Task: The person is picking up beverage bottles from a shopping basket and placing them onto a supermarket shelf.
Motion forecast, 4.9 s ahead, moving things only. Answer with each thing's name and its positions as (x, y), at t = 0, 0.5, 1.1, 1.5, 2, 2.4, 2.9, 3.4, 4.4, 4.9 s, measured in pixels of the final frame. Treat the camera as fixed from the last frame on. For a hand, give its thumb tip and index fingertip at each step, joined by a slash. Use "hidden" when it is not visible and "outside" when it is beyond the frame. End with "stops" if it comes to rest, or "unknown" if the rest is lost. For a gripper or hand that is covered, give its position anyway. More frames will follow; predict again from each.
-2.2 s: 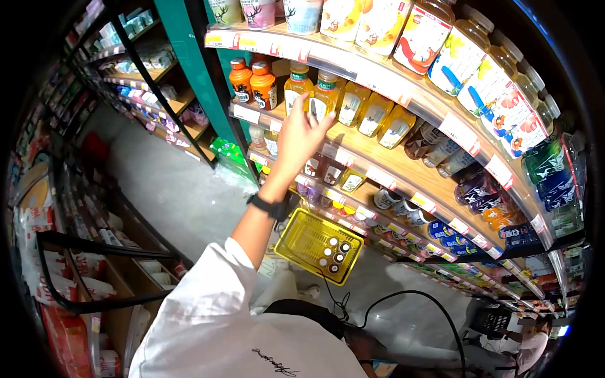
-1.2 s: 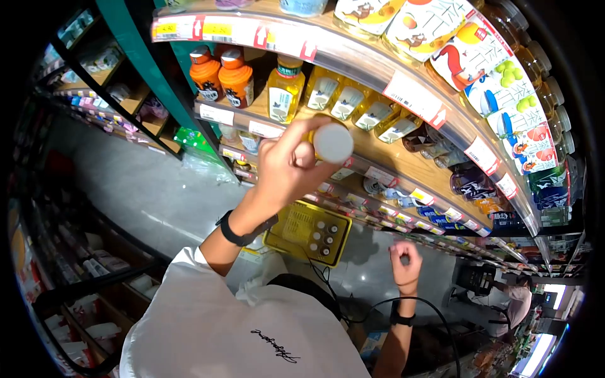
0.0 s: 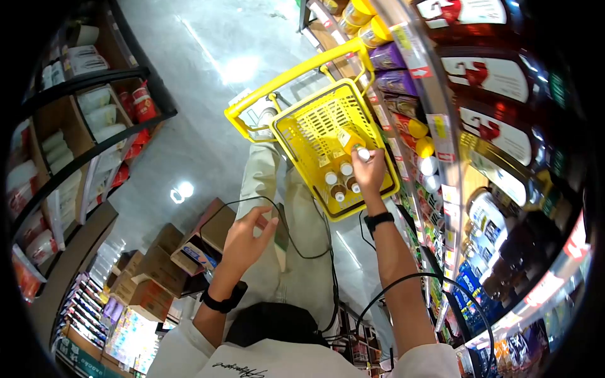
yellow tea bottle with green neck band: hidden hidden hidden hidden hidden hidden (348, 221) (338, 146) (334, 148) (334, 148)
left hand: (275, 220)/(268, 209) (246, 194)/(243, 183) (225, 178)/(223, 168) (366, 79)/(361, 14) unknown
right hand: (352, 147)/(369, 150) (347, 139)/(362, 146) (347, 140)/(366, 146) (336, 218)/(343, 223) (348, 276)/(349, 278) (448, 290)/(437, 274) (371, 212)/(372, 210) (334, 144)/(346, 144) (350, 207)/(361, 198) (514, 370)/(518, 372)

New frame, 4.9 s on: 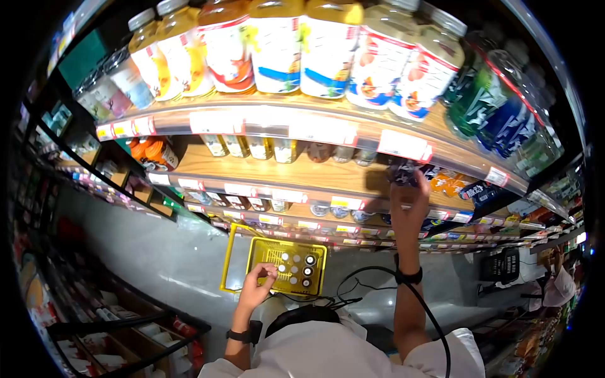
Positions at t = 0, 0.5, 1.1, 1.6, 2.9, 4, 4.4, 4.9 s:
purple sports drink bottle: (405, 174) (410, 173) (354, 251) (330, 287) (272, 276) (279, 279) stops
left hand: (276, 271)/(273, 266) (292, 283)/(289, 276) (333, 287)/(320, 244) (325, 308)/(322, 290) (284, 286)/(279, 278) (277, 291)/(270, 285) (263, 270)/(263, 274) (286, 284)/(285, 282)
right hand: (395, 183)/(412, 170) (404, 165)/(428, 158) (356, 264)/(370, 221) (346, 261)/(349, 258) (276, 281)/(279, 273) (382, 216)/(386, 209) (429, 161)/(456, 158) (425, 169)/(449, 162)

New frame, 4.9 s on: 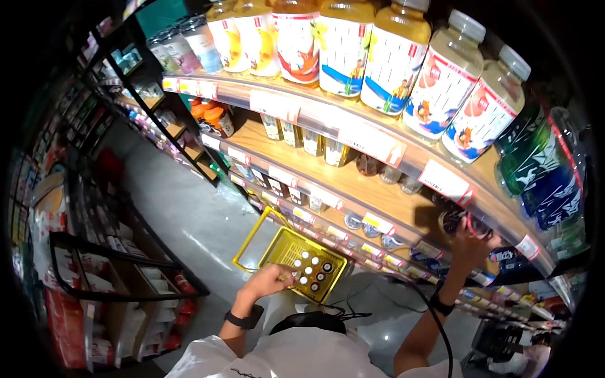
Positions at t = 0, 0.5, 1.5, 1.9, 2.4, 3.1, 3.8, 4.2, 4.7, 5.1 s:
purple sports drink bottle: (463, 224) (456, 236) (348, 284) (337, 289) (325, 300) (277, 265) (281, 265) stops
left hand: (292, 278)/(292, 277) (328, 277)/(330, 259) (323, 296)/(341, 285) (305, 291)/(313, 291) (290, 287)/(296, 287) (272, 273)/(275, 275) (248, 267)/(255, 269) (249, 265)/(255, 266) (257, 259)/(265, 260) (290, 249)/(295, 250)
right hand: (463, 215)/(489, 216) (443, 235)/(472, 223) (386, 256)/(373, 258) (368, 265)/(363, 267) (353, 281)/(362, 281) (279, 263)/(290, 263) (279, 269)/(286, 267) (282, 270)/(289, 268) (339, 278)/(344, 276) (476, 228)/(496, 227)

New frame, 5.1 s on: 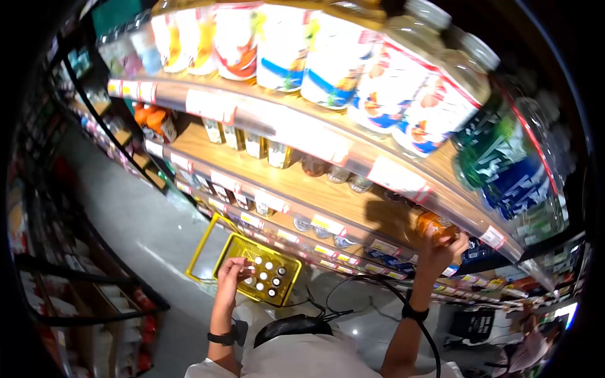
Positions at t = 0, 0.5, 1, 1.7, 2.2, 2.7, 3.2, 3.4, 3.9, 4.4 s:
orange sports drink bottle: (433, 227) (431, 226) (360, 249) (259, 283) (236, 256) (241, 262) stops
left hand: (239, 258)/(245, 259) (256, 270)/(262, 269) (309, 276)/(305, 245) (245, 293)/(246, 281) (194, 297)/(193, 299) (203, 294)/(201, 294) (210, 289)/(207, 288) (223, 290)/(218, 287) (271, 291)/(265, 281) (277, 302)/(271, 291)
right hand: (435, 222)/(456, 220) (446, 213)/(457, 211) (361, 256)/(403, 223) (270, 274)/(279, 276) (232, 260)/(242, 256) (235, 264)/(247, 265) (246, 274)/(259, 277) (285, 287)/(296, 291) (443, 233)/(464, 233) (461, 230)/(476, 229)

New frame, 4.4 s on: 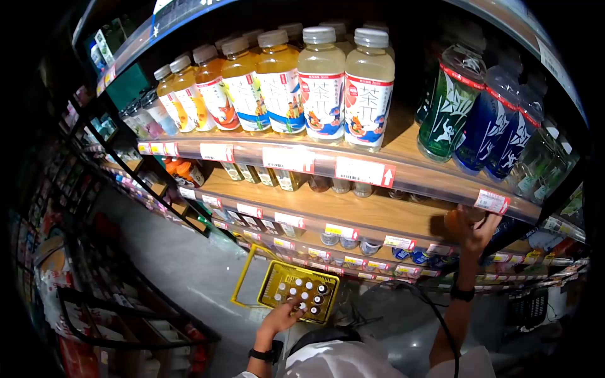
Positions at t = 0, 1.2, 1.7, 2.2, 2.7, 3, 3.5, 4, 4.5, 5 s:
orange sports drink bottle: (463, 220) (303, 296) (277, 273) (291, 278) (287, 278) (288, 278) (288, 278) (288, 278) (288, 278) hidden
dark tea bottle with white label: (329, 238) (329, 238) (329, 238) (329, 238) (329, 238) (329, 238) (329, 238) (329, 238) (319, 236) (311, 246)
left hand: (306, 308)/(302, 301) (292, 312)/(289, 295) (236, 314)/(234, 313) (245, 311)/(245, 312) (246, 309)/(244, 308) (257, 312)/(255, 312) (276, 315)/(272, 312) (285, 315)/(280, 309) (245, 292)/(244, 290) (251, 277)/(254, 273)
right hand: (463, 206)/(480, 201) (309, 275)/(310, 271) (275, 273)/(277, 266) (287, 280)/(288, 274) (285, 284)/(287, 275) (289, 294)/(291, 280) (340, 298)/(347, 290) (326, 243)/(334, 236) (321, 232)/(329, 239) (301, 254)/(320, 233)

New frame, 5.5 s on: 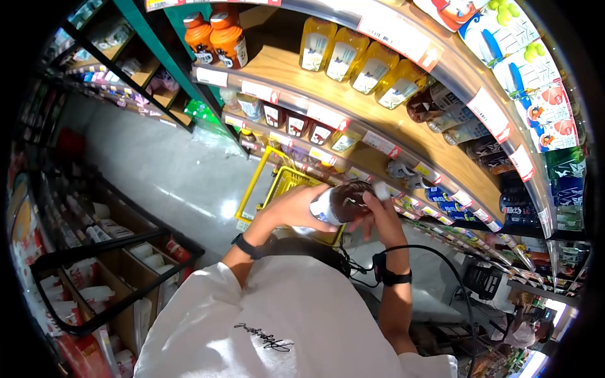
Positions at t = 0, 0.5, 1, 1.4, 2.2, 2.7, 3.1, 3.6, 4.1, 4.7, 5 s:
dark tea bottle with white label: (338, 205) (343, 227) (382, 236) (409, 224) (405, 179) (398, 173) (408, 176) (395, 173) (426, 183) stops
green sports drink bottle: (564, 163) (564, 163) (564, 163) (564, 163) (564, 163) (564, 163) (570, 156) (566, 156) (551, 193) (517, 234) (478, 219)
left hand: (330, 229)/(332, 196) (344, 235)/(341, 226) (380, 253)/(370, 233) (383, 221)/(392, 194) (383, 174)/(384, 161) (385, 163)/(382, 163) (393, 167)/(388, 163) (379, 166)/(372, 162) (383, 167)/(374, 150) (485, 253)/(509, 196) (469, 260)/(470, 209)
right hand: (364, 189)/(358, 192) (373, 198)/(361, 201) (393, 213)/(388, 205) (389, 239)/(404, 202) (429, 251)/(434, 241) (514, 219)/(519, 212) (561, 162)/(570, 176) (553, 159)/(568, 175) (547, 174)/(561, 180) (496, 250)/(507, 220) (472, 255)/(478, 226)

